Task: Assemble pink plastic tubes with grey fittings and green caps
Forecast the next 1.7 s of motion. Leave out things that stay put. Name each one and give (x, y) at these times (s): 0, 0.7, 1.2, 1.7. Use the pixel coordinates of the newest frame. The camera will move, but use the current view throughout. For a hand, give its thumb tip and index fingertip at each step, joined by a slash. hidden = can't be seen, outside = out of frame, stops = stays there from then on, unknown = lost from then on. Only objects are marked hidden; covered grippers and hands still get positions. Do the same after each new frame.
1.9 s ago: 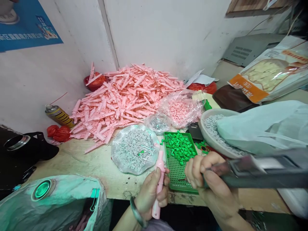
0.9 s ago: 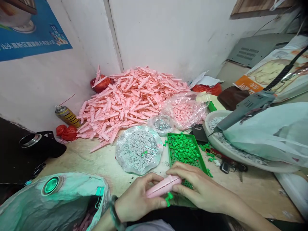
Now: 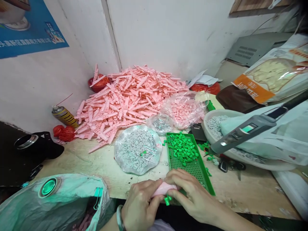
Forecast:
grey electric screwdriver: (242, 133) (242, 133) (242, 133) (246, 117)
pink plastic tube body: (164, 189) (162, 175) (161, 175) (173, 180)
small green plastic crank: (167, 200) (163, 186) (159, 184) (171, 187)
left hand: (162, 195)/(169, 185) (153, 181)/(153, 176) (153, 182)/(152, 177) (172, 174)/(178, 185)
right hand: (168, 188)/(167, 189) (171, 180)/(166, 159) (177, 169)/(174, 165) (244, 120)/(235, 117)

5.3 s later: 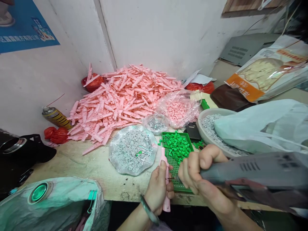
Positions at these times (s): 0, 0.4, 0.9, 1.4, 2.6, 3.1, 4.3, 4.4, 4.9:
grey electric screwdriver: (253, 173) (227, 151) (235, 118) stops
pink plastic tube body: hidden (161, 173) (157, 159) (154, 156) (161, 166) (158, 164) (156, 170) stops
right hand: (192, 179)/(202, 173) (196, 165)/(214, 145) (169, 173)/(163, 189) (177, 170)/(171, 158) (180, 159)/(166, 154) (175, 153)/(171, 154) (169, 157)/(165, 153) (167, 159)/(165, 154) (182, 152)/(188, 137)

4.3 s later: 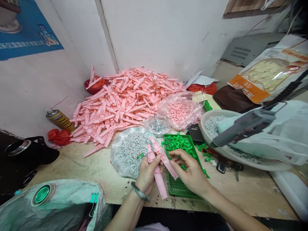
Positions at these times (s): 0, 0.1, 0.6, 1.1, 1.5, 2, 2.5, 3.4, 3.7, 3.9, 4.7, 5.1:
pink plastic tube body: (158, 174) (158, 174) (158, 176) (161, 172) (157, 171) (155, 173) (157, 178) (151, 176) (154, 176) (156, 175) (161, 168) (158, 167)
pink tube half-shell: (164, 158) (162, 155) (164, 160) (166, 159) (169, 148) (164, 147) (165, 150) stops
left hand: (162, 154)/(162, 159) (162, 154)/(162, 158) (161, 156)/(161, 158) (164, 155)/(165, 154) (154, 149)/(159, 148) (147, 150)/(154, 148) (152, 161)/(153, 152) (149, 165)/(147, 162) (152, 169)/(148, 161) (154, 167)/(151, 159) (165, 166)/(161, 157) (164, 170)/(159, 159)
right hand: (170, 161)/(167, 156) (169, 162)/(166, 157) (184, 156)/(190, 140) (200, 146)/(225, 133) (172, 153)/(169, 150) (168, 154)/(164, 154) (154, 161)/(148, 160) (179, 144)/(176, 144) (171, 149)/(169, 148) (169, 148)/(168, 151) (164, 164)/(161, 167) (164, 166)/(158, 166)

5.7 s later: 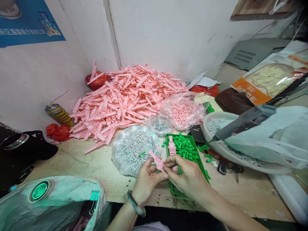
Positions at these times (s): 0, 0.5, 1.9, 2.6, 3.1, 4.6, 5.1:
pink plastic tube body: (162, 167) (159, 166) (156, 162) (155, 183) (153, 183) (150, 183) (150, 173)
left hand: (170, 175)/(162, 161) (167, 171)/(160, 164) (165, 170)/(159, 158) (154, 171)/(152, 164) (151, 172)/(148, 162) (148, 169)/(147, 166) unknown
right hand: (169, 166)/(166, 166) (166, 168)/(162, 166) (163, 166)/(156, 170) (152, 147)/(151, 147) (153, 146)/(151, 144) (138, 124)/(137, 121) unknown

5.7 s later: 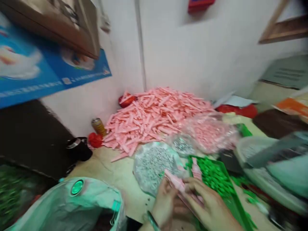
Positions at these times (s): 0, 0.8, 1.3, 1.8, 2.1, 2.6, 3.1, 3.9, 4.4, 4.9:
pink plastic tube body: (180, 187) (179, 186) (178, 186) (178, 184) (178, 184) (182, 187) (186, 193) (177, 185) (183, 185) (182, 184)
pink tube half-shell: (180, 185) (178, 183) (178, 184) (177, 182) (178, 183) (182, 185) (186, 191) (177, 184) (183, 183) (182, 183)
small pink end insert: outside outside outside outside outside outside outside outside (210, 207) (210, 204)
left hand: (182, 183)/(179, 178) (175, 181)/(177, 180) (179, 180)/(178, 181) (181, 179)/(180, 182) (181, 180)/(180, 183) (180, 176)/(179, 179) (175, 182)/(174, 177) (168, 173)/(170, 176) (187, 181)/(173, 173) (184, 179)/(170, 170)
right hand: (183, 190)/(181, 188) (187, 194)/(177, 179) (187, 195)/(177, 181) (188, 196)/(179, 183) (188, 198)/(179, 184) (189, 194)/(182, 181) (189, 199)/(189, 195) (224, 205)/(219, 208) (210, 207)/(213, 211) (211, 206)/(209, 200)

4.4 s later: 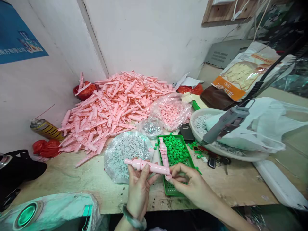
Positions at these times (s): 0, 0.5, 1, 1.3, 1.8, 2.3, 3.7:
grey electric screwdriver: (226, 124) (226, 124) (226, 124) (226, 124) (224, 125) (203, 123) (216, 175)
pink plastic tube body: (147, 167) (147, 167) (148, 169) (152, 173) (165, 190) (165, 189) (166, 193)
pink tube half-shell: (147, 166) (147, 166) (148, 167) (152, 172) (165, 190) (165, 189) (166, 193)
left hand: (150, 163)/(139, 160) (146, 163)/(137, 158) (147, 165)/(138, 158) (151, 169)/(141, 158) (165, 175)/(167, 173) (158, 165)/(168, 173) (161, 166)/(169, 175)
right hand: (168, 177)/(171, 178) (168, 177)/(168, 171) (171, 179)/(170, 174) (175, 192)/(167, 173) (218, 127)/(208, 127) (214, 119)/(193, 118) (187, 172)/(192, 178)

